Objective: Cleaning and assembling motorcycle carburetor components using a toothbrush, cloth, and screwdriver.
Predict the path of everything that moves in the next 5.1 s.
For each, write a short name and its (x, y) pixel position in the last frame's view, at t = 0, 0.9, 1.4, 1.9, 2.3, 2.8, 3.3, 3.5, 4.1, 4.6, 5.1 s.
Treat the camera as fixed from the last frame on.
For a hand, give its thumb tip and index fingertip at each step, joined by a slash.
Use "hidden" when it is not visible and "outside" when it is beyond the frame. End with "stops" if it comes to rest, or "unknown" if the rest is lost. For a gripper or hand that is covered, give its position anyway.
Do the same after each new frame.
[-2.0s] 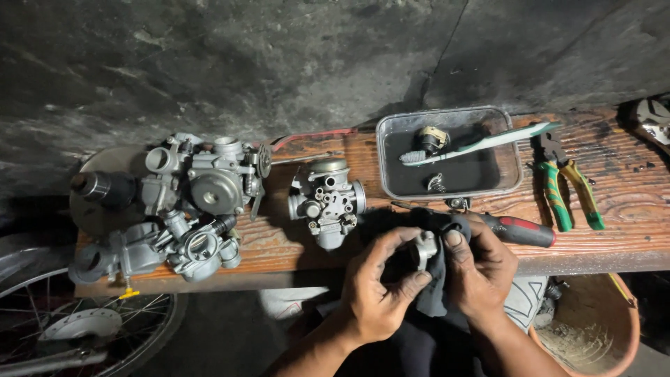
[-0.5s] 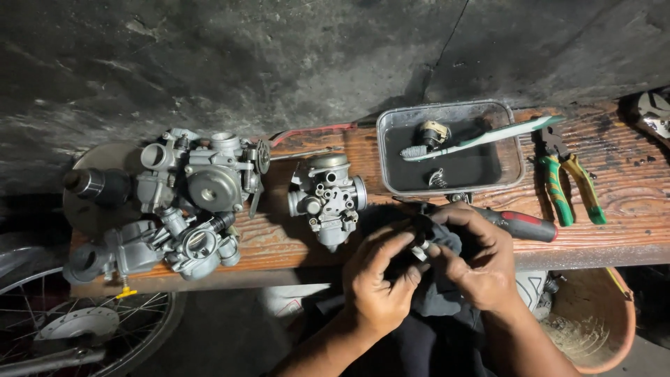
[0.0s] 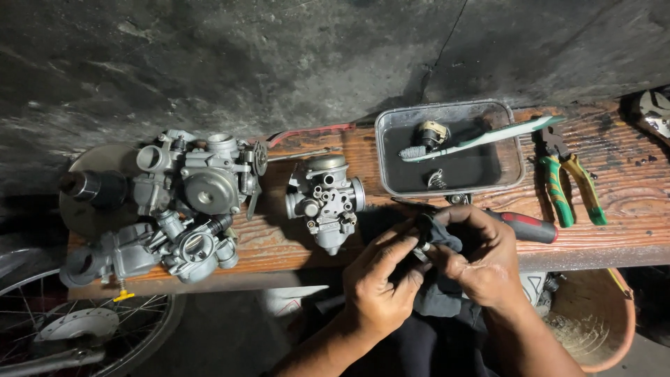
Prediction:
small silver metal carburetor cover: (422, 252) (418, 243) (419, 251) (418, 247) (417, 242) (414, 247) (413, 241) (412, 237) (415, 248) (412, 243) (417, 247)
left hand: (424, 258)/(415, 238) (423, 260)/(408, 229) (414, 257)/(413, 233) (413, 257)/(414, 230) (414, 259)/(407, 226) (406, 259)/(411, 226) (400, 255)/(404, 224) (401, 254)/(400, 219) (421, 266)/(411, 222) (417, 261)/(408, 228) (426, 264)/(415, 232)
right hand: (444, 259)/(440, 224) (446, 235)/(446, 221) (432, 250)/(436, 219) (439, 247)/(441, 224) (452, 230)/(453, 216) (436, 244)/(434, 229) (449, 242)/(429, 224) (424, 255)/(424, 223) (438, 237)/(452, 249) (460, 232)/(446, 228) (437, 232)/(437, 226)

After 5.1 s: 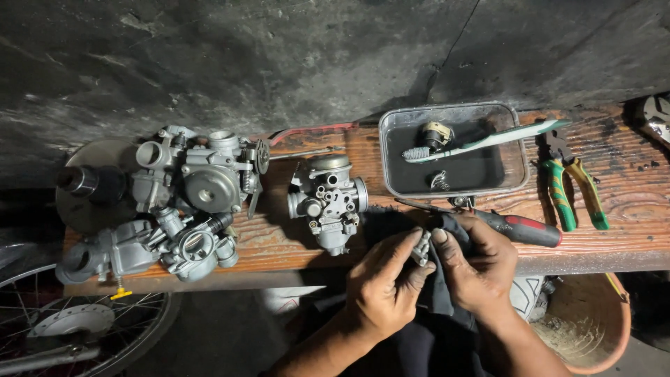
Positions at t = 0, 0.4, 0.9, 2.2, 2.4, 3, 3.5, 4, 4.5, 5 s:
small silver metal carburetor cover: (421, 248) (418, 243) (418, 245) (417, 246) (414, 246) (418, 246) (409, 252) (415, 262) (421, 266) (420, 253)
left hand: (430, 266)/(419, 233) (418, 259)/(409, 230) (428, 264)/(409, 236) (425, 270)/(405, 246) (423, 272)/(402, 246) (428, 270)/(407, 246) (418, 281)/(389, 241) (426, 291)/(396, 247) (429, 289)/(404, 248) (414, 268)/(411, 248)
right hand: (440, 234)/(440, 227) (461, 228)/(459, 218) (472, 245)/(444, 219) (447, 233)/(448, 235) (447, 233)/(448, 226) (442, 232)/(445, 222) (450, 230)/(461, 215) (456, 231)/(466, 216) (457, 235)/(463, 221) (443, 253)/(449, 234)

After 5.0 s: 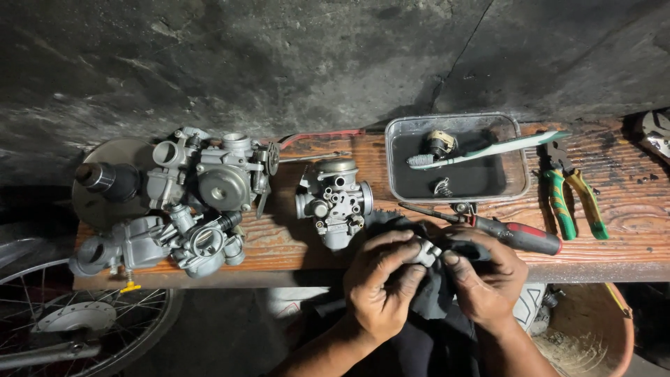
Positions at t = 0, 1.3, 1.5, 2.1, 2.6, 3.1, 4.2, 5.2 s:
small silver metal carburetor cover: (425, 252) (425, 257) (427, 257) (424, 260) (419, 258) (417, 259) (423, 255) (411, 252)
left hand: (418, 267)/(416, 247) (429, 269)/(411, 241) (432, 268)/(417, 246) (419, 270)/(417, 245) (418, 270)/(417, 246) (415, 269)/(414, 247) (421, 261)/(421, 244) (414, 263)/(410, 242)
right hand: (447, 256)/(453, 237) (458, 258)/(459, 239) (457, 258)/(458, 240) (463, 261)/(455, 241) (444, 278)/(439, 250) (451, 275)/(438, 259) (455, 260)/(447, 243) (442, 297)/(434, 246)

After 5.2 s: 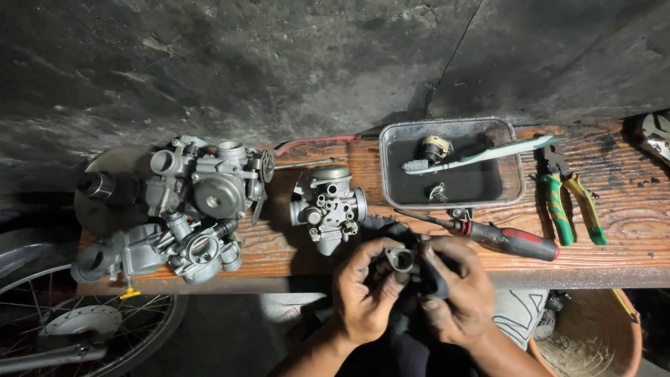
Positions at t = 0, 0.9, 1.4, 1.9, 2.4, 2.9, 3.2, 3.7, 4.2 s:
small silver metal carburetor cover: (402, 261) (406, 262) (403, 253) (406, 260) (407, 256) (404, 257) (397, 255) (375, 293) (350, 252)
dark grey cloth: (423, 283) (424, 283) (431, 274) (414, 270) (423, 276) (419, 276) (414, 277) (393, 268) (347, 308)
left hand: (404, 272)/(401, 251) (406, 274)/(401, 250) (399, 265)/(396, 242) (404, 273)/(407, 249) (397, 273)/(401, 244) (399, 273)/(398, 246) (393, 269)/(389, 245) (375, 314)/(354, 295) (352, 267)/(334, 270)
right hand: (434, 305)/(426, 254) (439, 286)/(433, 260) (478, 277)/(459, 252) (421, 282)/(420, 246) (423, 286)/(420, 260) (422, 273)/(414, 243) (427, 270)/(422, 256) (406, 249)/(410, 240) (366, 277)/(374, 240)

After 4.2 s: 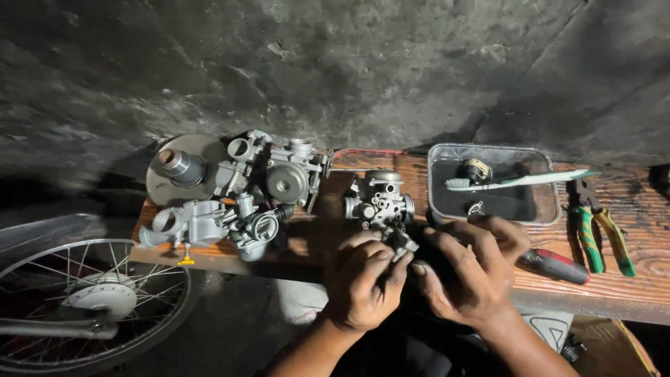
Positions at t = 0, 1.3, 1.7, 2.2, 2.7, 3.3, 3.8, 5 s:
small silver metal carburetor cover: (403, 245) (396, 216) (395, 217) stops
dark grey cloth: (427, 270) (409, 228) (409, 228) (409, 228) (433, 213) (435, 237) (439, 256) (439, 256)
red and black screwdriver: (537, 261) (537, 261) (537, 261) (537, 261) (537, 261) (537, 261) (522, 256) (499, 264)
left hand: (408, 255)/(392, 255) (391, 221)/(355, 191) (390, 218)/(361, 197) (395, 238)/(360, 214) (402, 245)/(373, 224) (405, 248)/(377, 228) (406, 248)/(381, 231) (403, 243)/(383, 230)
right hand: (421, 265)/(430, 234) (403, 212)/(409, 207) (402, 213)/(408, 204) (431, 252)/(438, 238) (415, 277)/(415, 257) (450, 295)/(447, 267) (510, 275)/(509, 269) (527, 282)/(539, 253)

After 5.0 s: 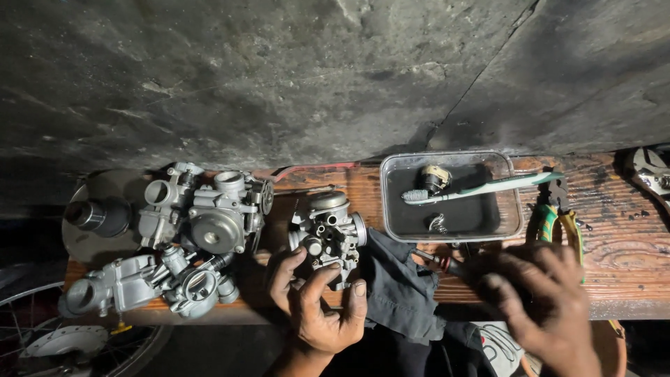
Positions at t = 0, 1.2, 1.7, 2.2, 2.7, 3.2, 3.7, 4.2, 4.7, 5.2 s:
small metal screw: hidden hidden hidden (497, 293) (495, 302) (489, 305) (489, 305) (422, 277) (358, 250) (356, 248)
left hand: (358, 285)/(335, 271) (355, 284)/(336, 269) (355, 281)/(337, 268) (356, 280)/(339, 268) (355, 280)/(335, 266) (356, 275)/(325, 255) (354, 274)/(322, 255) (342, 272)/(308, 243) stops
right hand: (497, 289)/(508, 257) (485, 272)/(503, 260) (492, 275)/(498, 251) (517, 313)/(526, 292) (498, 308)/(505, 295) (492, 312)/(500, 302) (490, 311)/(503, 303) (430, 290)/(435, 277) (363, 255)/(383, 258) (355, 254)/(375, 251)

